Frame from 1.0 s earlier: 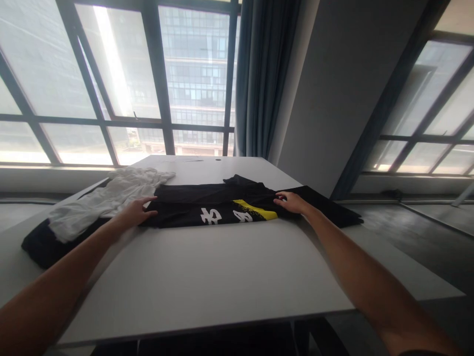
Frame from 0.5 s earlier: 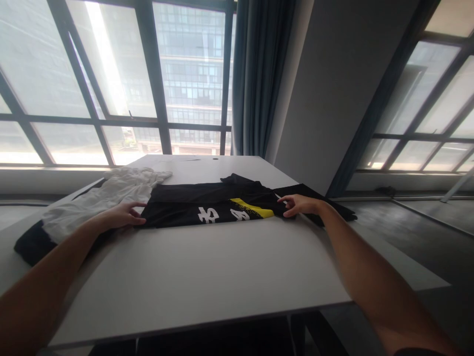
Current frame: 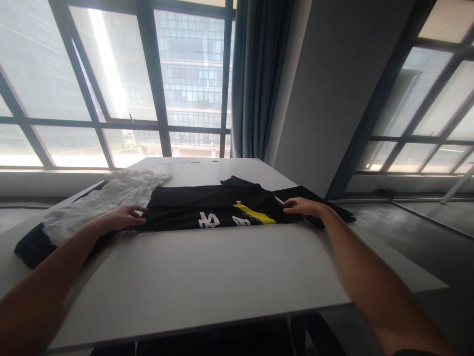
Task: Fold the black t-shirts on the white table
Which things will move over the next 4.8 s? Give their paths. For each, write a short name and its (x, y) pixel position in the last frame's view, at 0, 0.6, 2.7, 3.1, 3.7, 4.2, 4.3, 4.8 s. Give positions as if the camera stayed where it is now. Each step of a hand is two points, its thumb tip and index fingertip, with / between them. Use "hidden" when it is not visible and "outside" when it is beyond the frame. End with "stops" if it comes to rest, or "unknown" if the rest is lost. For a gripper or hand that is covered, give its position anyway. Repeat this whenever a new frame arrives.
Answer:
black t-shirt with white and yellow print: (213, 209) (213, 212) (209, 210) (208, 211) (204, 219) (207, 207) (206, 206) (210, 214)
left hand: (147, 223)/(147, 213) (143, 228)/(144, 217) (156, 211)/(152, 208) (164, 197)/(160, 198) (167, 191)/(166, 191) (161, 179)/(161, 180) (158, 181)/(158, 181) (154, 214)/(155, 214)
right hand: (283, 213)/(282, 208) (281, 212)/(283, 205) (259, 207)/(264, 202) (249, 185)/(256, 192) (235, 182)/(237, 173) (253, 168)/(254, 160) (259, 170)/(260, 160) (268, 204)/(268, 195)

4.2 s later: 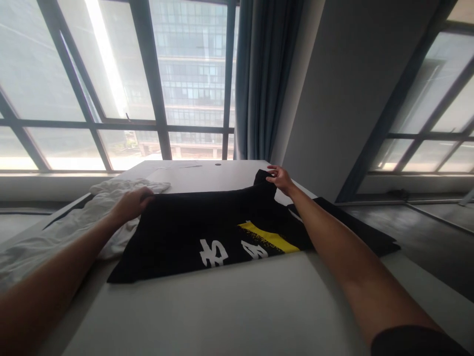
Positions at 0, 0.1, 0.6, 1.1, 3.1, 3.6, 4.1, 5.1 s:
black t-shirt with white and yellow print: (210, 229) (209, 231) (215, 242) (214, 244) (212, 238) stops
left hand: (152, 197)/(154, 196) (147, 202)/(149, 200) (141, 248)/(145, 244) (134, 257)/(140, 252) (154, 253)/(155, 241) (140, 245)/(147, 236) unknown
right hand: (265, 178)/(266, 168) (274, 183)/(274, 170) (286, 227)/(284, 214) (306, 234)/(292, 227) (270, 243)/(264, 227) (277, 225)/(273, 226) (282, 215)/(281, 218) (272, 235)/(270, 232)

